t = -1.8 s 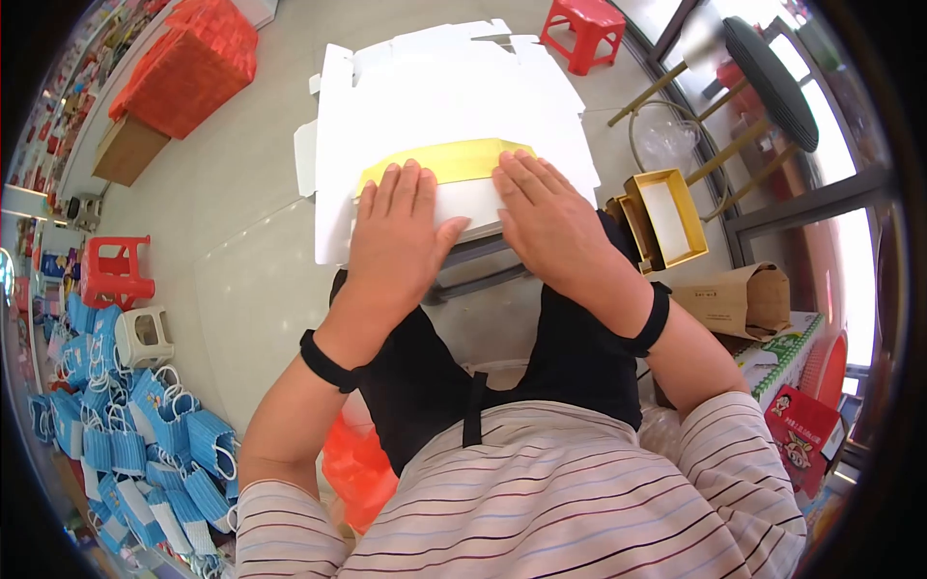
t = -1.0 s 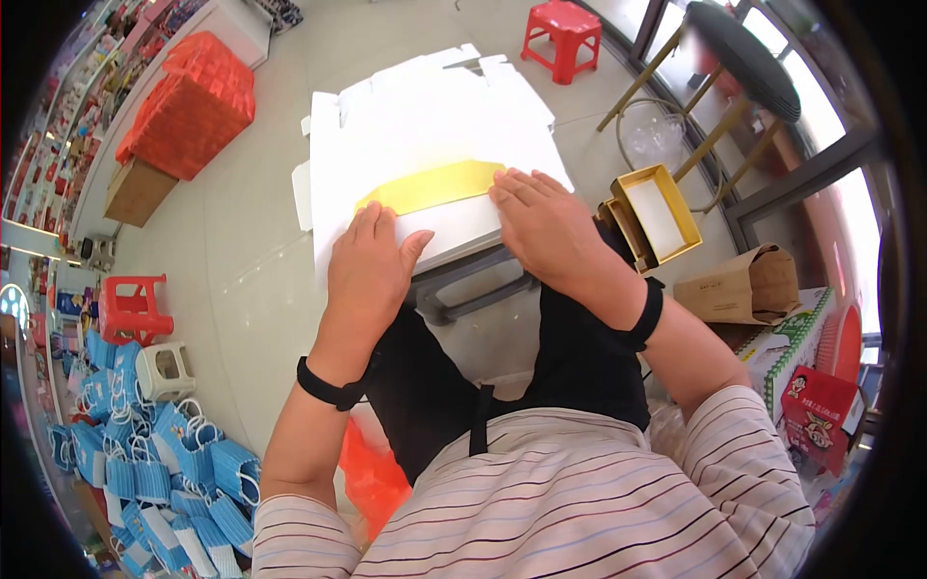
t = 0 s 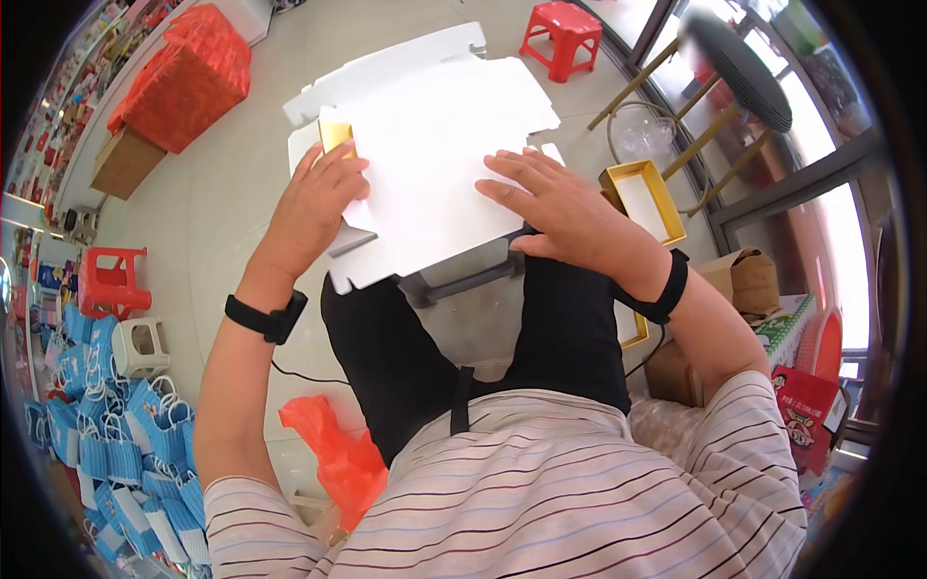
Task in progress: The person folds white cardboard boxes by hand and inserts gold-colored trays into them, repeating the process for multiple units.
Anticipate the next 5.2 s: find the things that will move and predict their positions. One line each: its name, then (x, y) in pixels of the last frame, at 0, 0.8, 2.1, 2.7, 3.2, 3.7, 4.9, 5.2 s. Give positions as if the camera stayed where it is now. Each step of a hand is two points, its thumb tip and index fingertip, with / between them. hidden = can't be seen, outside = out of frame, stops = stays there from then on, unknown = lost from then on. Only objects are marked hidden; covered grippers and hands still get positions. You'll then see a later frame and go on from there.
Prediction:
white and gold cardboard tray: (432, 171) (415, 148) (413, 149) (413, 147) (416, 136) (412, 139) (425, 121) (421, 123)
left hand: (345, 195)/(356, 197) (393, 217)/(377, 214) (397, 196)/(367, 209) (383, 205)/(356, 199) (389, 229)/(394, 195) (385, 241)/(390, 203) (411, 206)/(416, 171) (379, 231)/(370, 193)
right hand: (520, 235)/(487, 186) (483, 175)/(491, 170) (473, 167)/(482, 158) (475, 166)/(485, 158) (467, 192)/(471, 161) (462, 214)/(465, 179) (420, 227)/(417, 185) (469, 208)/(465, 169)

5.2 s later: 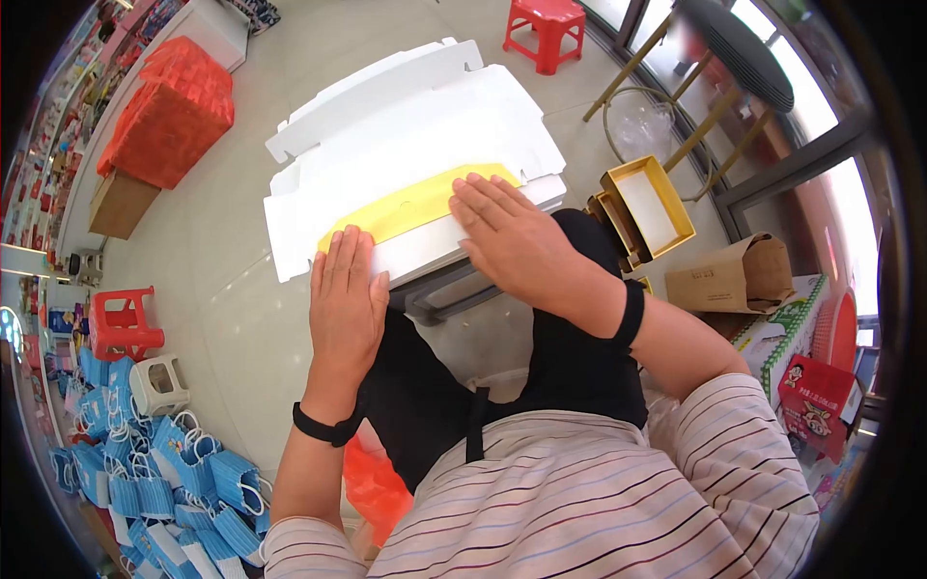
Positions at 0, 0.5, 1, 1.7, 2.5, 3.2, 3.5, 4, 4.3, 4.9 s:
white and gold cardboard tray: (406, 156) (404, 153) (393, 151) (419, 176) (401, 173) (402, 153) stops
left hand: (377, 276)/(362, 237) (438, 266)/(419, 221) (449, 208)/(445, 169) (355, 233)/(372, 208) (400, 286)/(383, 257) (393, 217)/(369, 232) (401, 208)/(377, 219) stops
right hand: (467, 244)/(459, 202) (494, 234)/(483, 189) (549, 189)/(525, 152) (519, 244)/(490, 227) (501, 233)/(482, 214) (467, 185)/(479, 183) (464, 183)/(480, 177) (465, 183)/(478, 176) (466, 185)/(478, 178) (472, 187)/(475, 178)

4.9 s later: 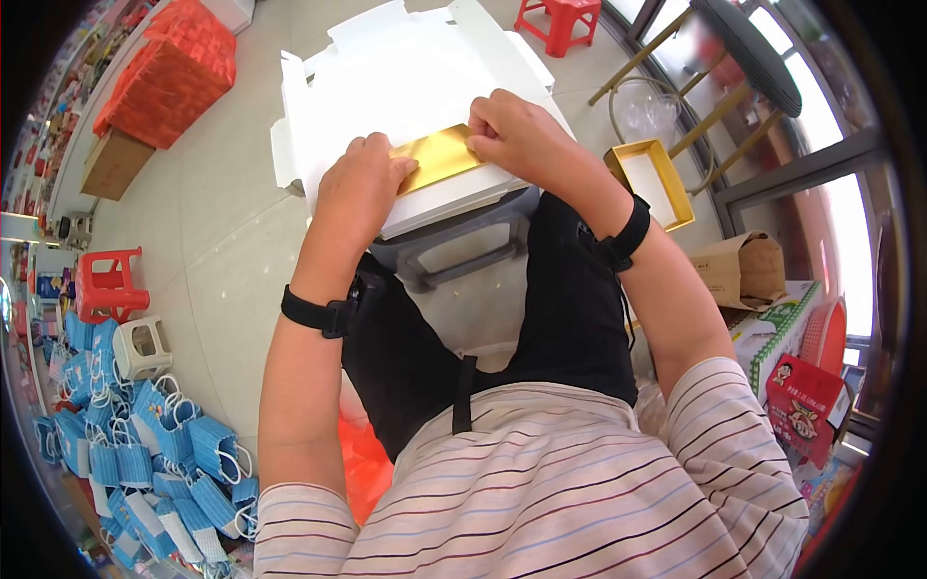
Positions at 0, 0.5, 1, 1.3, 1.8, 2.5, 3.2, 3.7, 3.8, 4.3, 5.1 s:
white and gold cardboard tray: (408, 96) (403, 87) (412, 84) (415, 92) (414, 99) (423, 95) (411, 105) (410, 95) (414, 92) (413, 102) (406, 179)
left hand: (407, 162)/(382, 170) (423, 195)/(416, 162) (417, 185)/(415, 166) (413, 190)/(420, 177) (403, 175)/(384, 158) (426, 216)/(417, 174) (456, 231)/(440, 179) (417, 220)/(398, 174) (423, 205)/(401, 159) (446, 213)/(415, 157) (430, 312)/(442, 294)
right hand: (478, 142)/(481, 134) (470, 168)/(474, 150) (464, 173)/(471, 151) (481, 169)/(482, 165) (476, 154)/(481, 132) (462, 213)/(450, 173) (482, 213)/(462, 171) (501, 196)/(489, 152) (498, 194)/(490, 152) (595, 128)/(575, 118) (533, 157)/(523, 163)

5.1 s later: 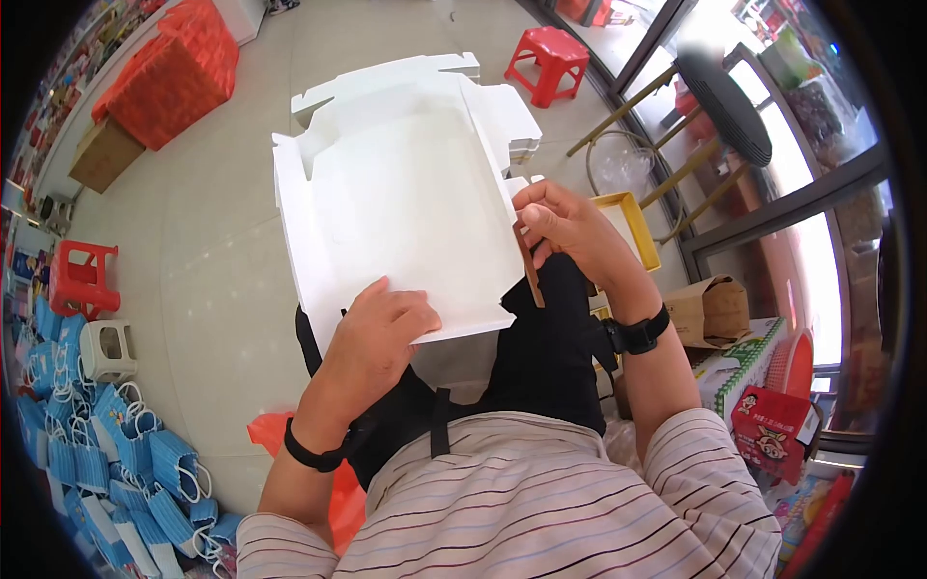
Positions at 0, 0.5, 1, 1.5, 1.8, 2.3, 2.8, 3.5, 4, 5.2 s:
white and gold cardboard tray: (406, 214) (397, 230) (413, 233) (411, 227) (413, 223) (404, 183) (405, 162) (406, 154) stops
left hand: (415, 341)/(430, 324) (285, 297)/(278, 270) (362, 286)/(345, 259) (369, 294)/(374, 258) (354, 313)/(371, 264) (375, 258)/(358, 253) (383, 213)/(369, 225) (377, 217)/(376, 212) (380, 220)/(376, 212) (369, 249)/(374, 219)
right hand: (522, 204)/(511, 209) (498, 235)/(489, 219) (501, 231)/(490, 215) (480, 245)/(455, 221) (499, 273)/(459, 228) (467, 229)/(470, 220) (449, 208)/(460, 203) (452, 195)/(464, 192) (475, 210)/(460, 187) (460, 199)/(474, 194)

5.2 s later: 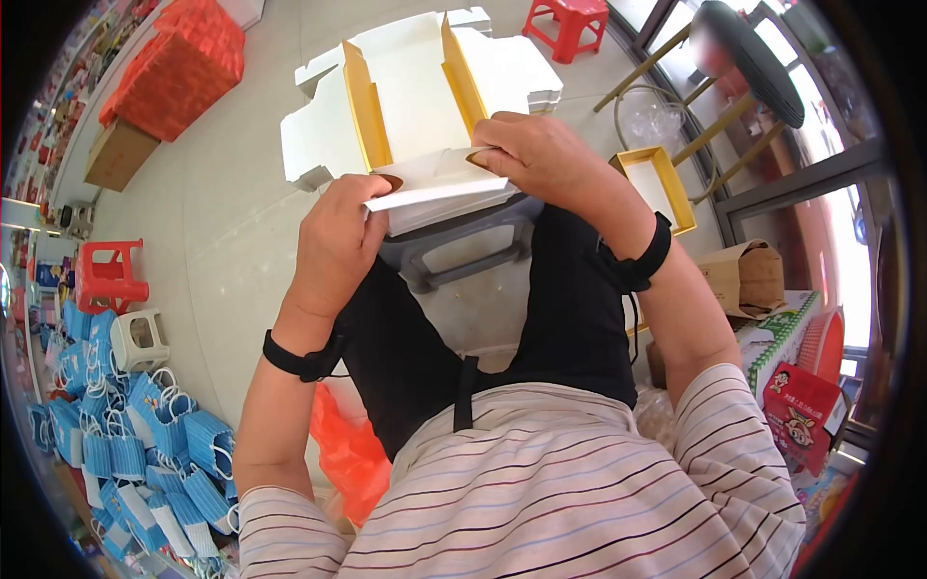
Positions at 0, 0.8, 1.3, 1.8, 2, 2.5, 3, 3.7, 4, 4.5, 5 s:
white and gold cardboard tray: (417, 107) (429, 106) (430, 103) (427, 98) (428, 94) (432, 106) (426, 114) (386, 155) (392, 146) (419, 138) (430, 133)
left hand: (382, 215)/(383, 183) (405, 198)/(436, 166) (416, 193)/(429, 175) (417, 158)/(397, 122) (421, 158)/(401, 120) (424, 190)/(418, 171) (342, 159)/(369, 131) (287, 164)/(300, 128) (332, 222)/(336, 193) (378, 229)/(396, 190) (411, 209)/(402, 199)
right hand: (476, 156)/(491, 151) (505, 163)/(504, 160) (490, 177)/(490, 161) (469, 153)/(493, 129) (469, 156)/(489, 109) (482, 173)/(490, 158) (496, 174)/(493, 157) (488, 184)/(463, 131) (451, 218)/(422, 188) (517, 168)/(489, 142) (490, 189)/(505, 180)

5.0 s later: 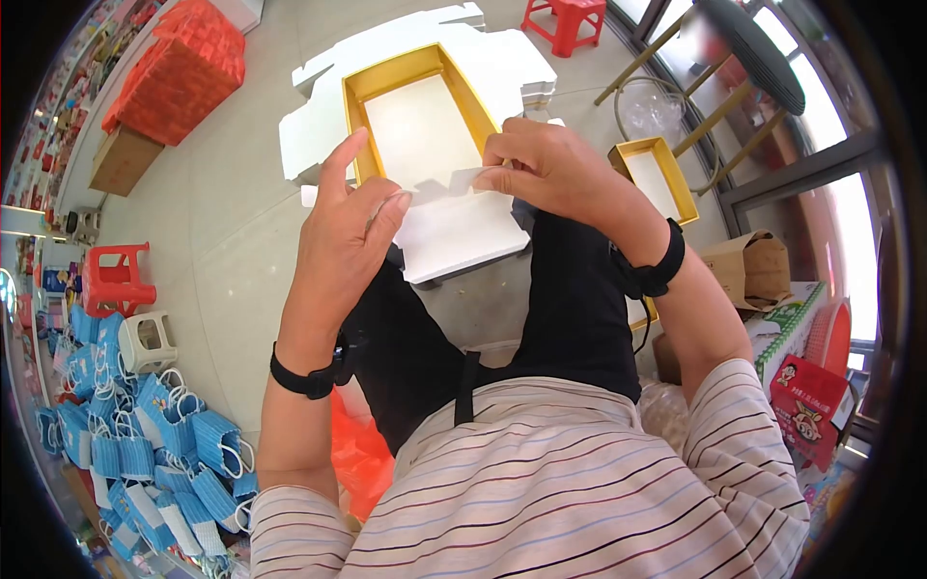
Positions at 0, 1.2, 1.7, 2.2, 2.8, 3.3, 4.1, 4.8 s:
white and gold cardboard tray: (420, 127) (410, 117) (406, 118) (409, 115) (421, 114) (430, 113) (438, 101) (439, 97)
left hand: (403, 202)/(395, 193) (427, 186)/(408, 184) (425, 182)/(418, 176) (423, 179)/(416, 176) (402, 275)/(380, 217) (372, 213)/(392, 191) (403, 198)/(439, 153) (414, 182)/(445, 141)
right hand: (482, 181)/(497, 172) (459, 164)/(471, 157) (470, 160)/(466, 152) (487, 162)/(480, 151) (485, 157)/(489, 156) (494, 165)/(496, 160) (493, 156)/(500, 153) (518, 176)/(494, 142)

